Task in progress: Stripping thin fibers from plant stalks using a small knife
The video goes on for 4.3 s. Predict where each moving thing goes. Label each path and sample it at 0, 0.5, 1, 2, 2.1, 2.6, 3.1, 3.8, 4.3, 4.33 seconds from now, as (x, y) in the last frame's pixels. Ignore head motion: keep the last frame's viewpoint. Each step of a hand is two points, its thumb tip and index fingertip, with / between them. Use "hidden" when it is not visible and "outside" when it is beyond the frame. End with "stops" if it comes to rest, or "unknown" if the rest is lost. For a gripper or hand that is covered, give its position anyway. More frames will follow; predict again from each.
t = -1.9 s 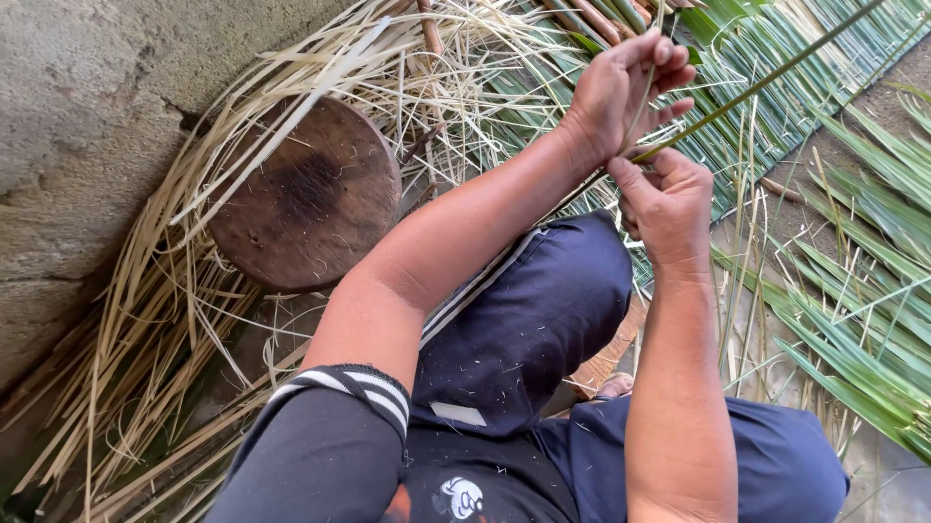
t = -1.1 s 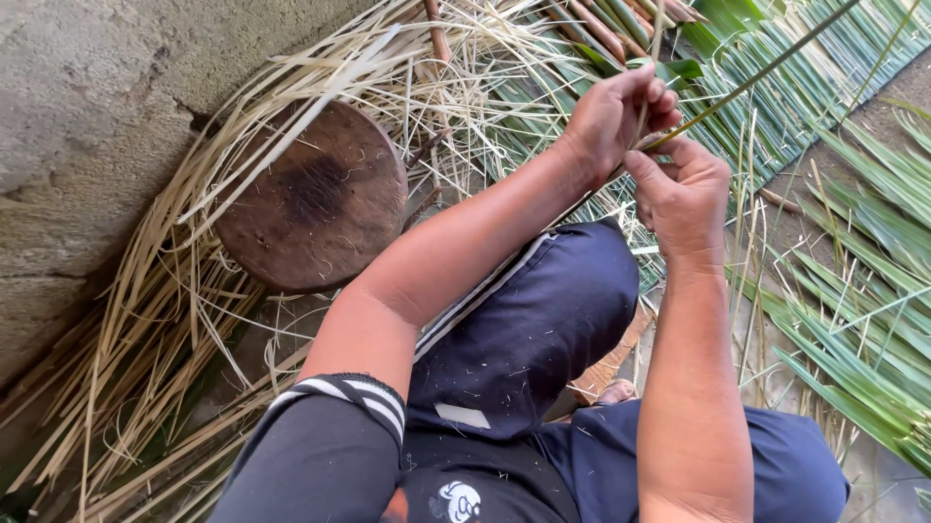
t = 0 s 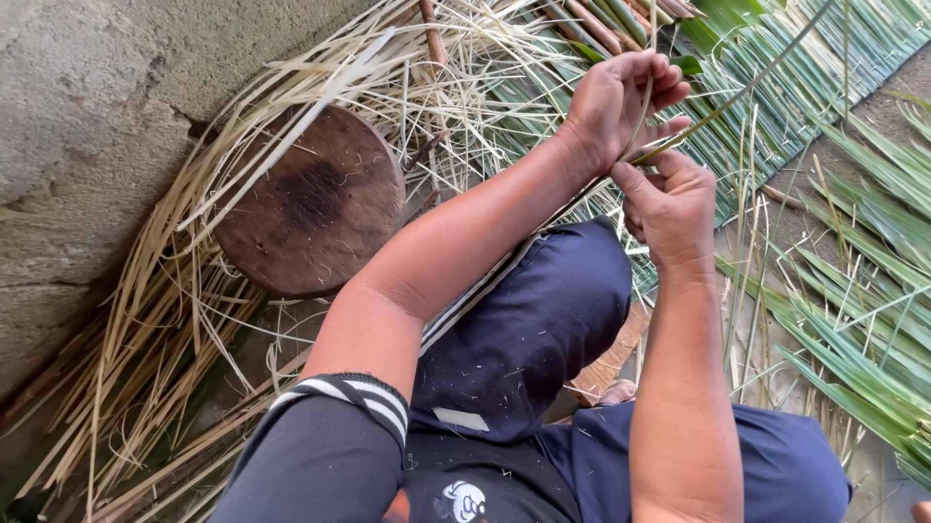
green stalk strip: (742, 93) (775, 93) (776, 105) (747, 84) (741, 77) (752, 84) (740, 103) (771, 220) (805, 271) (807, 274)
pale peeled stalk strip: (649, 84) (670, 81) (686, 96) (664, 80) (651, 75) (605, 85) (578, 86) (524, 87) (542, 37) (538, 43)
left hand: (649, 58)/(659, 70) (655, 103)/(667, 119) (668, 111)/(677, 142) (669, 44)/(688, 79) (653, 32)/(667, 63) (597, 59)/(606, 91) (565, 70)/(582, 95) (520, 80)/(536, 103) (536, 45)/(545, 77) (525, 54)/(534, 86)
right hand: (620, 169)/(627, 161) (641, 157)/(649, 153) (634, 165)/(642, 156) (637, 141)/(640, 140) (636, 142)/(641, 136) (640, 141)/(639, 139) (659, 149)/(645, 160) (831, 158)/(784, 195) (903, 208)/(876, 220) (905, 208)/(877, 220)

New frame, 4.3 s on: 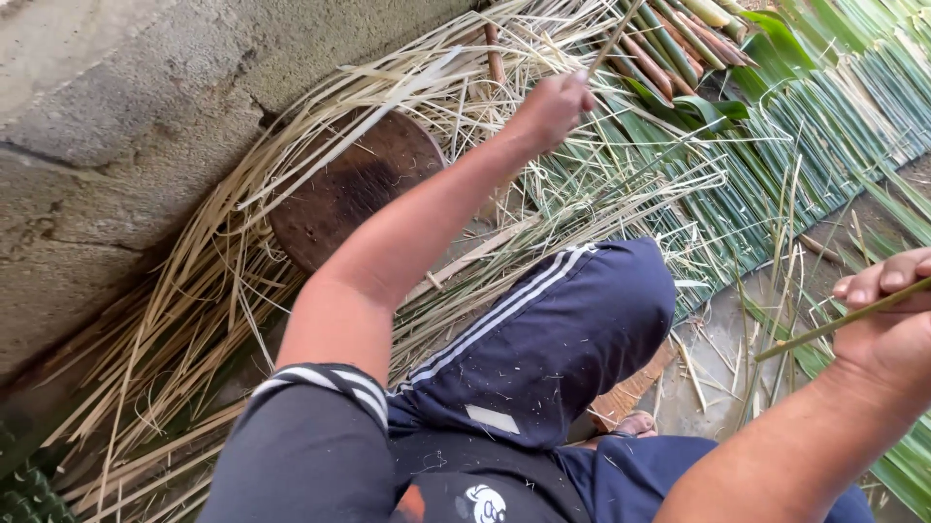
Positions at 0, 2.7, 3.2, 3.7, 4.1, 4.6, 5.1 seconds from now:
left hand: (580, 78)/(585, 109) (508, 284)/(519, 278) (509, 283)/(522, 270) (490, 298)/(497, 280) (479, 297)/(485, 285) (489, 288)/(490, 285) (471, 289)/(468, 291)

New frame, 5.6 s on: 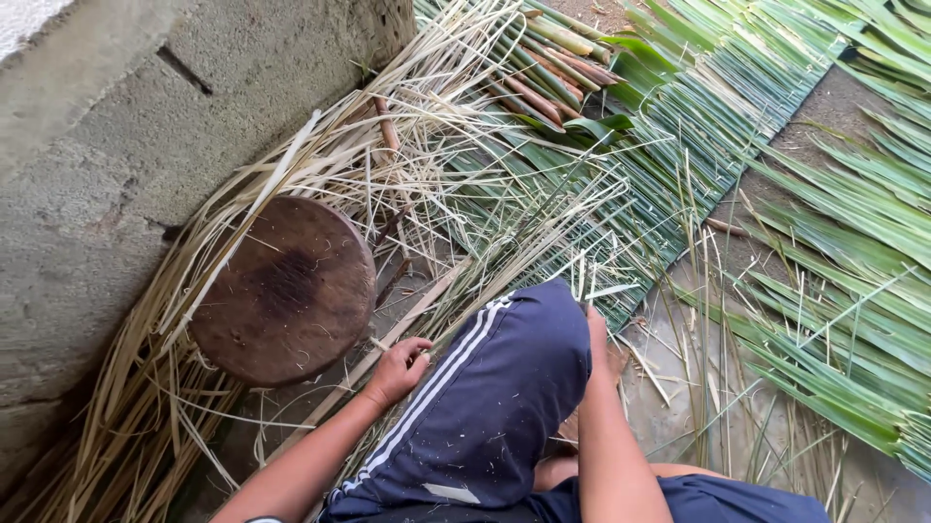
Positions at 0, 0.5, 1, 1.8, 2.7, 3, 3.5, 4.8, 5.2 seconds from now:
small knife: hidden (633, 279) (586, 265) (590, 259) (565, 253) (560, 261) (592, 266) (576, 257) (570, 255)
thin tan stalk strip: hidden hidden (438, 352) (414, 379) (547, 238) (541, 256) (520, 283) (562, 242) (554, 244)
left hand: (424, 359)/(434, 346) (427, 376)/(437, 367) (391, 390)/(402, 380) (354, 428)/(368, 418) (552, 248)/(556, 253) (543, 261)/(549, 258) (506, 295)/(511, 286) (556, 249)/(560, 236) (552, 253)/(555, 238)
right hand: (574, 297)/(578, 293) (627, 267)/(618, 275) (569, 275)/(569, 269) (571, 260)/(571, 263) (580, 264)/(571, 280) (578, 271)/(570, 283) (596, 265)/(581, 283) (590, 266)/(578, 283) (587, 267)/(578, 283)

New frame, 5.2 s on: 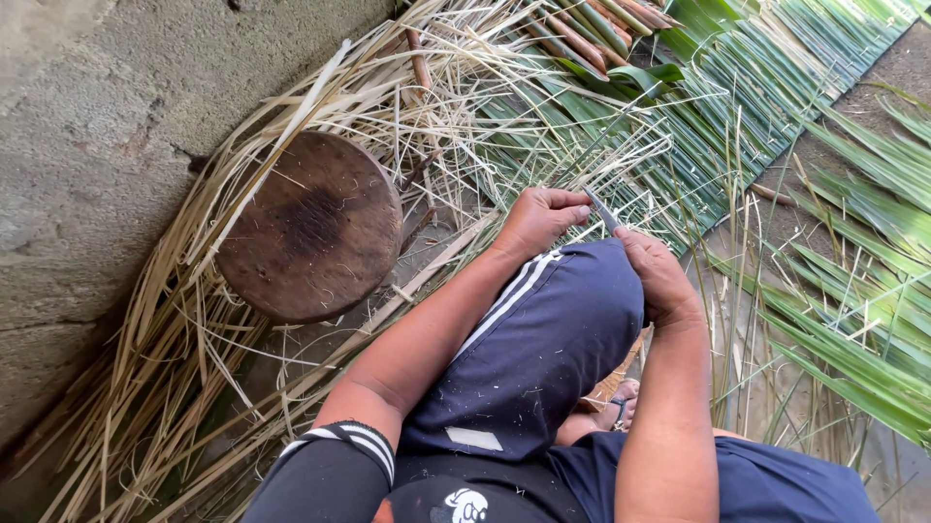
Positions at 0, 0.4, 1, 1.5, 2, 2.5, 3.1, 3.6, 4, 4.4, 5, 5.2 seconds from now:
small knife: (607, 216) (618, 216) (611, 222) (613, 217) (613, 217) (623, 217) (596, 227) (588, 235) (636, 223) (613, 228) (625, 228) (629, 228)
thin tan stalk strip: (591, 203) (576, 223) (595, 200) (580, 213) (561, 228) (537, 242) (578, 208) (579, 218) (566, 237) (601, 216) (588, 229) (586, 231)
left hand: (587, 213)/(592, 197) (566, 234)/(571, 220) (588, 211)/(593, 196) (570, 224)/(575, 209) (550, 239)/(554, 224) (524, 250)/(528, 239) (565, 211)/(572, 201) (566, 220)/(574, 211) (543, 240)/(552, 232) (590, 216)/(598, 208) (578, 227)/(587, 220) (575, 233)/(584, 224)
right hand: (624, 230)/(612, 247) (630, 227)/(617, 248) (626, 234)/(614, 252) (627, 231)/(612, 249) (625, 232)/(609, 248) (633, 229)/(615, 249) (616, 240)/(598, 252) (622, 251)/(601, 254) (633, 238)/(616, 256) (628, 241)/(614, 257) (636, 244)/(619, 256) (639, 241)/(624, 257)

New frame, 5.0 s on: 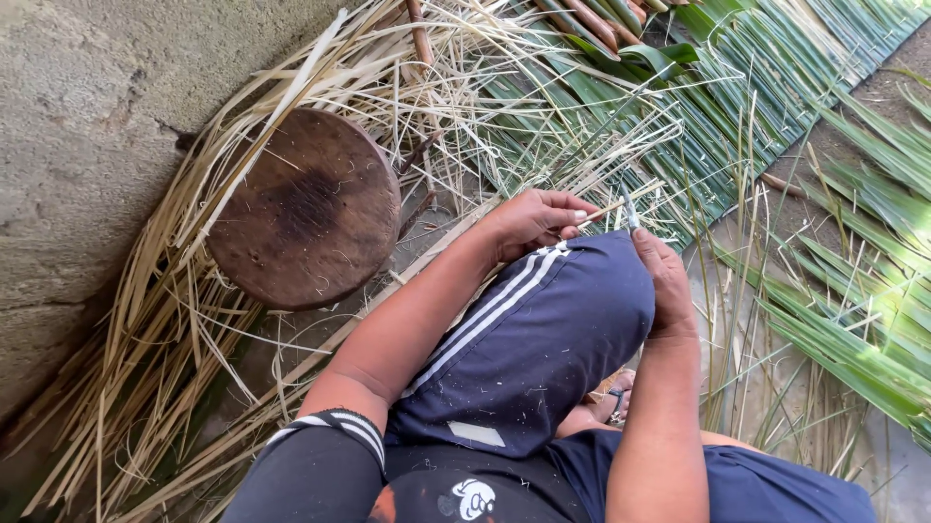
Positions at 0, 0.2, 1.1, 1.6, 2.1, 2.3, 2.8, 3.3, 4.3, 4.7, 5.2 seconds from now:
small knife: (631, 216) (636, 216) (615, 215) (655, 202) (609, 215) (617, 213) (717, 217) (613, 203) (611, 210) (639, 200) (763, 245)
thin tan stalk strip: (594, 216) (591, 218) (614, 198) (601, 210) (600, 203) (599, 209) (588, 223) (605, 204) (606, 217) (604, 220) (577, 234)
left hand: (584, 214)/(593, 207) (580, 220)/(589, 211) (599, 205)/(607, 193) (585, 218)/(593, 207) (586, 214)/(594, 207) (582, 220)/(590, 211) (572, 236)/(579, 230) (595, 214)/(603, 214) (598, 224)/(605, 215) (592, 235)/(596, 224) (558, 237)/(567, 231)
right hand: (642, 233)/(624, 245) (645, 230)/(629, 246) (632, 227)/(619, 243) (672, 215)/(650, 239) (626, 229)/(614, 240) (639, 224)/(624, 237) (723, 217)/(696, 235) (624, 218)/(622, 201) (624, 225)/(621, 213) (649, 216)/(649, 205) (771, 209)/(755, 199)

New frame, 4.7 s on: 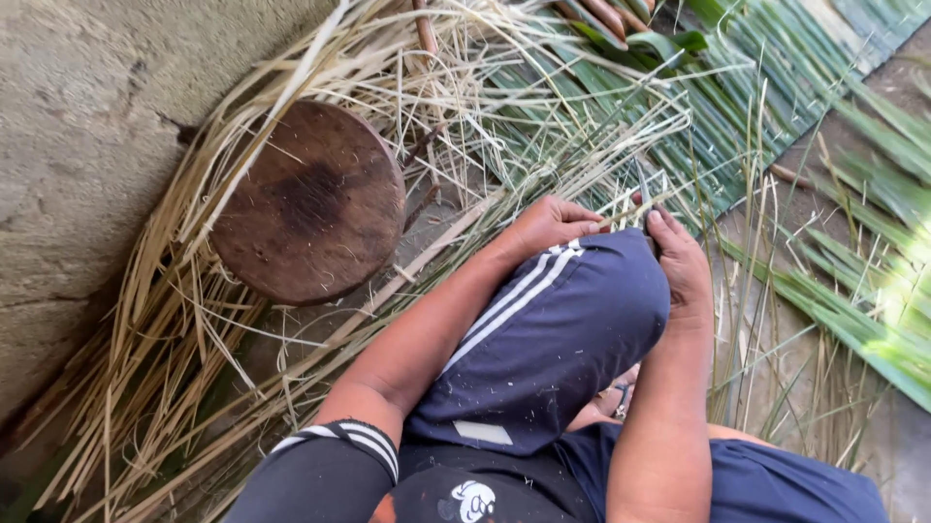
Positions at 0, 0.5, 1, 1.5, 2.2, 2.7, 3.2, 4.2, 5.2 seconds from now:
small knife: (646, 200) (773, 248) (624, 211) (629, 207) (663, 225) (679, 226) (627, 203) stops
thin tan stalk strip: (611, 221) (583, 235) (610, 209) (623, 216) (628, 216) (622, 215) (619, 209) stops
left hand: (598, 236)/(603, 225) (564, 239)/(573, 233) (600, 210)/(607, 202) (617, 218)/(620, 208) (619, 219)/(621, 209) (617, 222)/(617, 214) (616, 218)/(616, 209) stops
right hand: (656, 217)/(656, 205) (782, 212)/(765, 201) (635, 226)/(623, 226) (638, 218)/(630, 204) (669, 204)/(661, 198) (685, 207)/(679, 193) (637, 214)/(635, 204) stops

